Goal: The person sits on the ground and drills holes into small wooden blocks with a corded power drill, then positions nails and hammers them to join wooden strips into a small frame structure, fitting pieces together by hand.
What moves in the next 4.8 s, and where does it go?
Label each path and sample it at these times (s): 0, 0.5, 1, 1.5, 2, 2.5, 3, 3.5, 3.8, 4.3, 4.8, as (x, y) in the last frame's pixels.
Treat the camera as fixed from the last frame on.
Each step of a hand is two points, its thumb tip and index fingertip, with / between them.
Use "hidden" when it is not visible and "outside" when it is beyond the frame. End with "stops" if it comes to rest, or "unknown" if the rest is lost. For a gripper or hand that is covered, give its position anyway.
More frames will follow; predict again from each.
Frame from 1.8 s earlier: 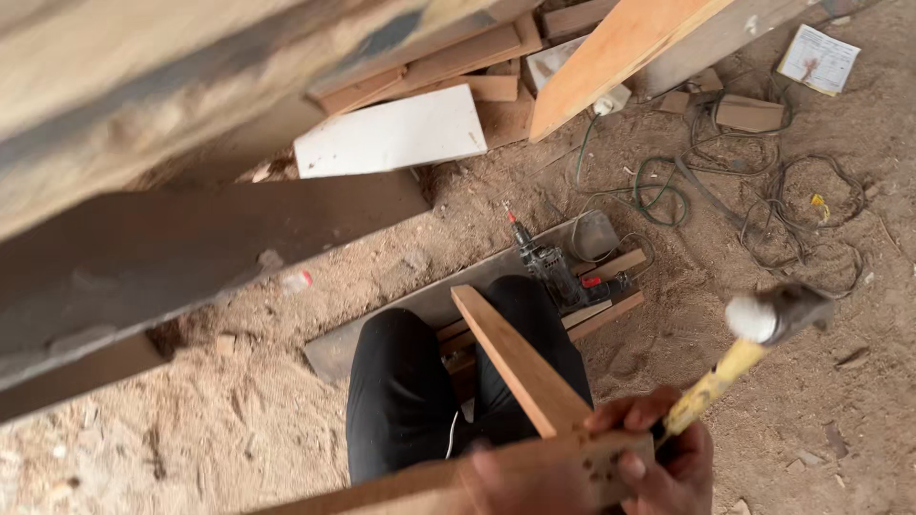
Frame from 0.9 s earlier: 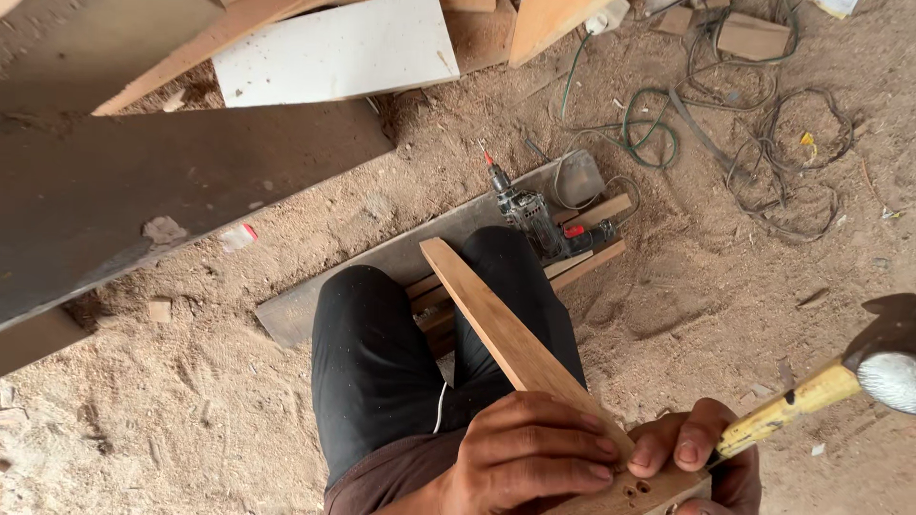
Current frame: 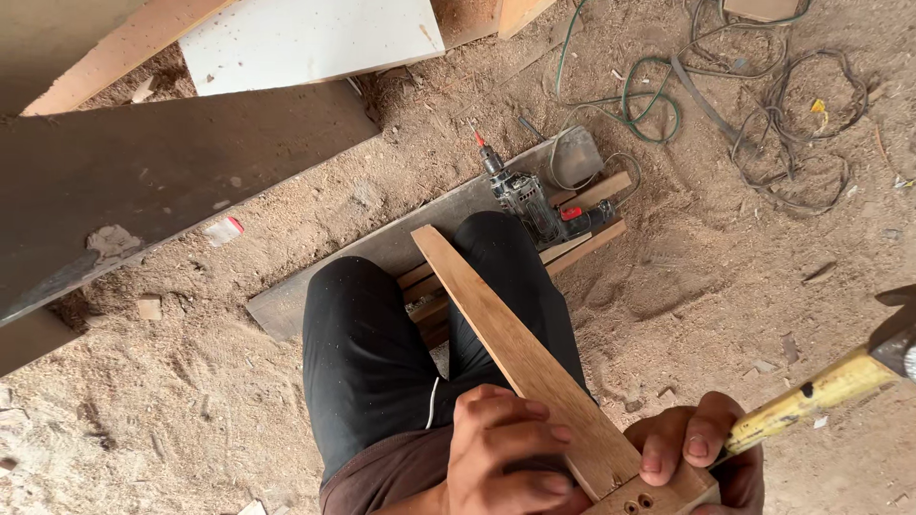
yellow-handled claw hammer: (787, 411) (762, 359) (643, 174) (597, 135) (582, 145) (608, 154) (633, 216) (633, 239) (631, 239) (622, 240) (620, 235)
L-shaped frame of joined wooden strips: (608, 465) (594, 443) (461, 278) (475, 221) (466, 237) (456, 255) (485, 310) (509, 346) (512, 349) (513, 356) (482, 329)
small metal nail: hidden hidden hidden hidden hidden hidden hidden (525, 345) (530, 342) (530, 363) (492, 306)
left hand: (596, 506)/(571, 490) (550, 444)/(512, 388) outside unknown
right hand: (692, 500)/(702, 449) (664, 451)/(675, 393) (567, 229)/(576, 201) (515, 177)/(527, 153) (497, 179)/(505, 159) (538, 208)/(543, 193) (561, 273)/(572, 246) (564, 286)/(576, 256) (560, 289)/(572, 262) (552, 295)/(563, 266) (548, 291)/(560, 262)

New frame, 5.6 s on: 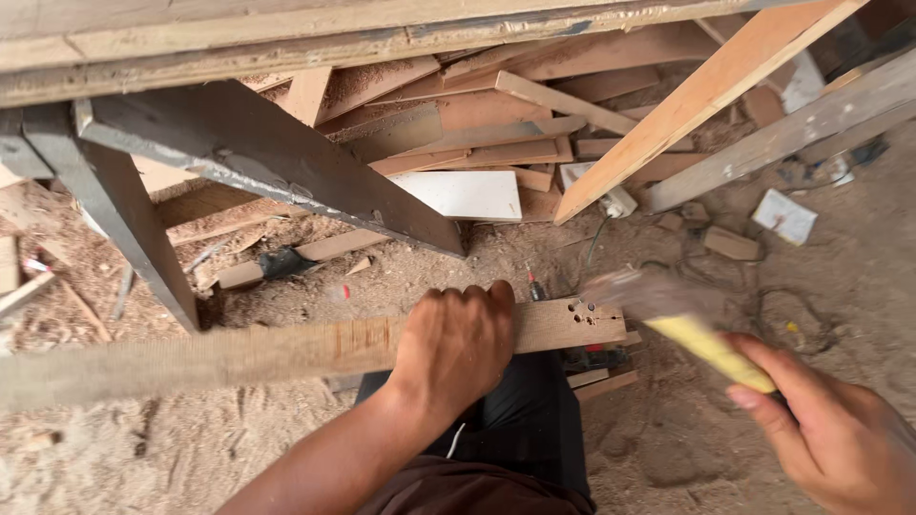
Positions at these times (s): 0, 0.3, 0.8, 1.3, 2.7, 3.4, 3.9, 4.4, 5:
yellow-handled claw hammer: (716, 351) (784, 341) (741, 370) (884, 487) (703, 350) (867, 446) (578, 354) (603, 401) (607, 394)
L-shaped frame of joined wooden strips: (551, 323) (559, 327) (552, 331) (554, 328) (557, 327) (544, 304) (532, 472) (554, 513) outside
left hand: (488, 312)/(472, 317) (498, 316)/(487, 303) (500, 320)/(485, 304) (492, 324)/(483, 301) (504, 308)/(501, 290) (482, 298)/(463, 297) (470, 488)/(469, 431) outside/(522, 484) outside
right hand: (745, 388)/(744, 341) (779, 384)/(787, 369) (748, 425)/(757, 415) (774, 426)/(772, 422) (712, 402)/(720, 406) (777, 443)/(775, 428) (564, 370)/(552, 356) (575, 406)/(556, 399) (588, 418)/(572, 394)

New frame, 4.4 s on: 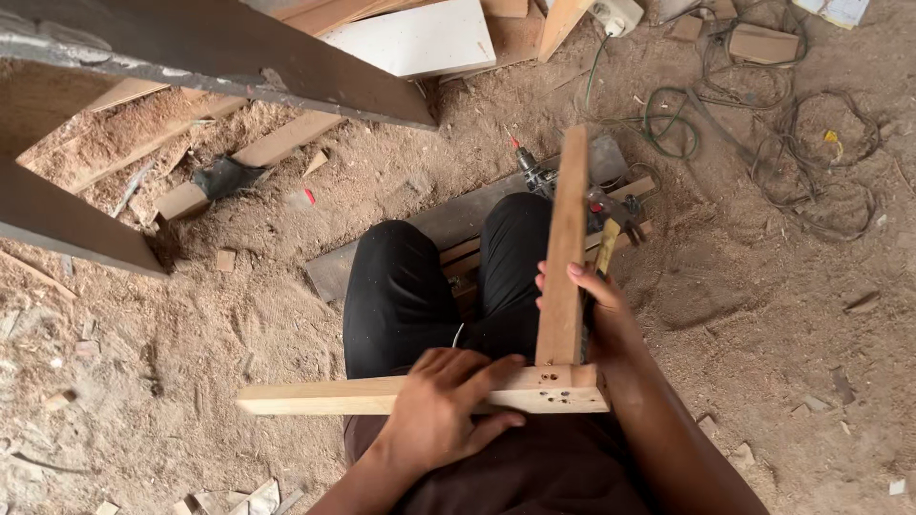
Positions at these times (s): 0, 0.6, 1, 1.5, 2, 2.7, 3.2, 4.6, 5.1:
yellow-handled claw hammer: (604, 255) (607, 246) (613, 248) (628, 307) (589, 269) (551, 248) (579, 209) (554, 220) (588, 232)
L-shaped frame of joined wooden strips: (555, 379) (572, 397) (573, 414) (522, 344) (451, 221) (443, 222) (443, 223) (482, 194) (559, 180)
left hand: (521, 425)/(514, 359) (548, 432)/(557, 391) (547, 454)/(541, 399) (507, 401)/(494, 323) (445, 218)/(453, 226) (441, 226)/(446, 229) (432, 224)/(445, 246) (270, 377)/(261, 387) (486, 244)/(435, 199)
right hand: (571, 265)/(551, 261) (587, 276)/(568, 253) (595, 284)/(580, 258) (617, 283)/(601, 270) (575, 299)/(568, 296) (536, 274)/(542, 264) (529, 258)/(573, 230) (537, 259)/(546, 217) (554, 247)/(552, 227)

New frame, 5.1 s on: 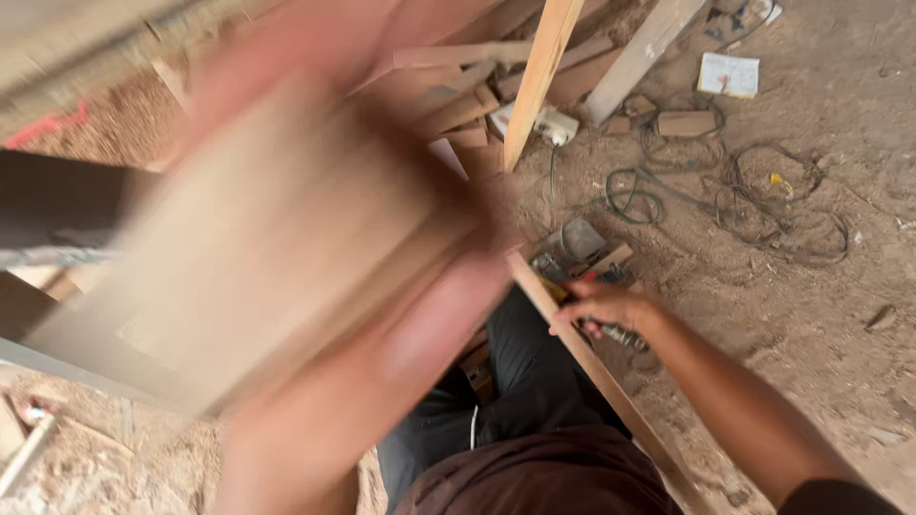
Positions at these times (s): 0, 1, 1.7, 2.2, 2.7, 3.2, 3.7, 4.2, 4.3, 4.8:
yellow-handled claw hammer: (570, 300) (517, 326) (490, 355) (501, 378) (519, 422) (498, 391) (590, 451) (498, 344) (495, 337) (505, 414)
L-shaped frame of joined wooden strips: (515, 265) (464, 403) (438, 401) (412, 398) (363, 413) (365, 419) (350, 437) (396, 422) (398, 421) (411, 428)
left hand: (424, 303)/(401, 289) (213, 154)/(240, 163) outside outside outside outside outside outside outside outside
right hand: (543, 319)/(541, 303) (533, 384)/(493, 312) (522, 387)/(495, 338) (520, 407)/(509, 366) (532, 440)/(523, 413) (530, 426)/(519, 391) (530, 453)/(510, 409) (520, 374)/(537, 350) (523, 381)/(533, 336) (534, 461)/(552, 423)

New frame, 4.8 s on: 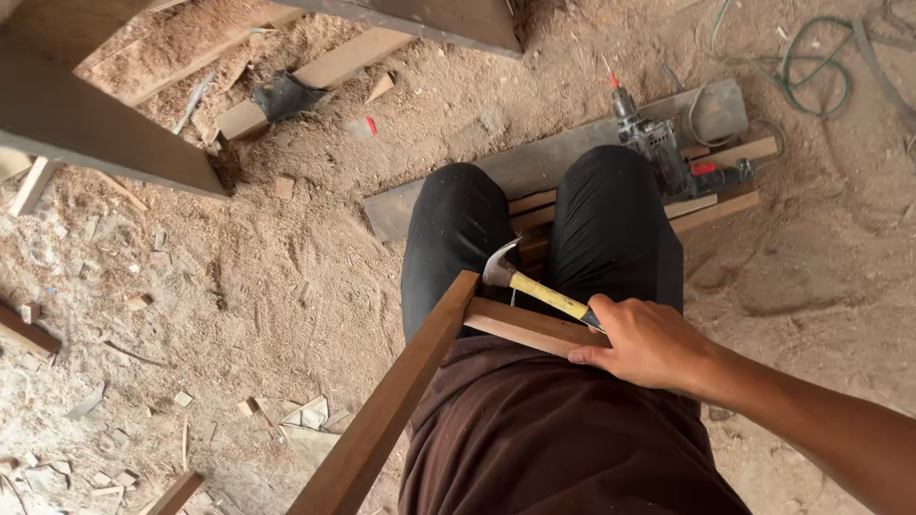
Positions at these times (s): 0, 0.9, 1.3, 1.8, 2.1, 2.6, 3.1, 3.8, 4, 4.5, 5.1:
yellow-handled claw hammer: (555, 299) (551, 281) (576, 237) (589, 250) (584, 242) (595, 228) (601, 228) (597, 223) (608, 226) (612, 212) (675, 208)
L-shaped frame of joined wooden strips: (465, 308) (465, 267) (482, 201) (456, 225) (452, 216) (478, 192) (479, 189) (479, 188) (476, 193) (475, 193) (544, 148)
left hand: outside/(125, 470) (284, 422)/(300, 325) (303, 347)/(336, 310) (341, 331)/(353, 312) (356, 320)/(367, 314) (479, 207)/(448, 170) (481, 205)/(451, 169) (483, 200)/(443, 189) (475, 212)/(447, 188) (479, 216)/(442, 152) (401, 250)/(380, 208)
right hand: (572, 357)/(603, 324) (548, 349)/(590, 317) (567, 306)/(613, 276) (569, 313)/(584, 288) (560, 299)/(576, 278) (566, 276)/(579, 259) (569, 275)/(583, 259) (566, 266)/(585, 259) (569, 267)/(588, 257) (578, 260)/(596, 237) (623, 227)/(643, 215)

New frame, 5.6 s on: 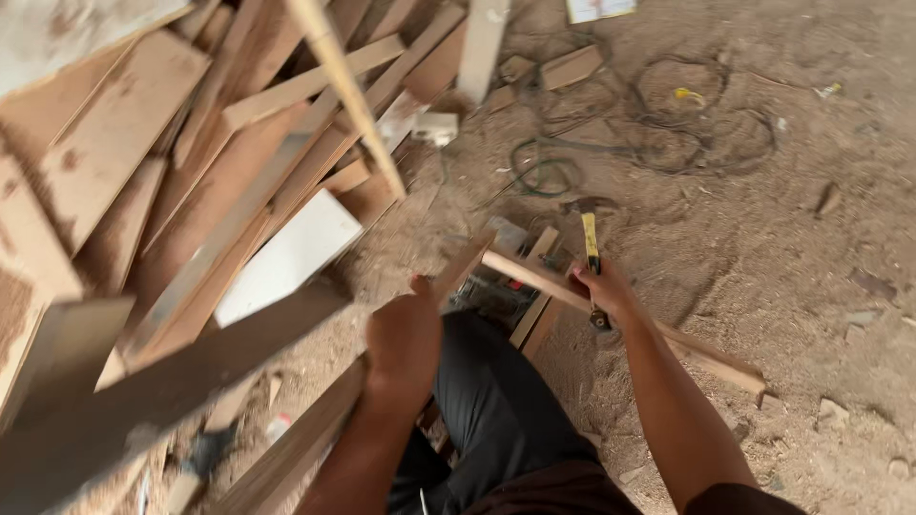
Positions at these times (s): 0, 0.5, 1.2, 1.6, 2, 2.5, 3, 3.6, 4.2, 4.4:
yellow-handled claw hammer: (591, 250) (526, 291) (445, 368) (411, 361) (351, 393) (397, 400) (426, 375) (434, 402) (437, 413) (474, 356)
L-shaped frame of joined wooden strips: (479, 255) (467, 271) (369, 397) (327, 454) (323, 462) (337, 455) (337, 433) (342, 452) (346, 467) (342, 473)
left hand: (423, 315)/(412, 290) (461, 284)/(442, 260) (297, 426)/(80, 432) outside (323, 481)/(316, 475) (353, 466)/(326, 463) (330, 468)/(289, 464) outside outside (371, 513)/outside
right hand: (563, 257)/(566, 267) (515, 317)/(543, 288) (481, 395)/(469, 361) (430, 378)/(416, 346) (346, 394)/(328, 381) (411, 424)/(417, 405) (436, 375)/(433, 360) (451, 404)/(450, 387) (451, 416)/(462, 401) (445, 391)/(458, 381)

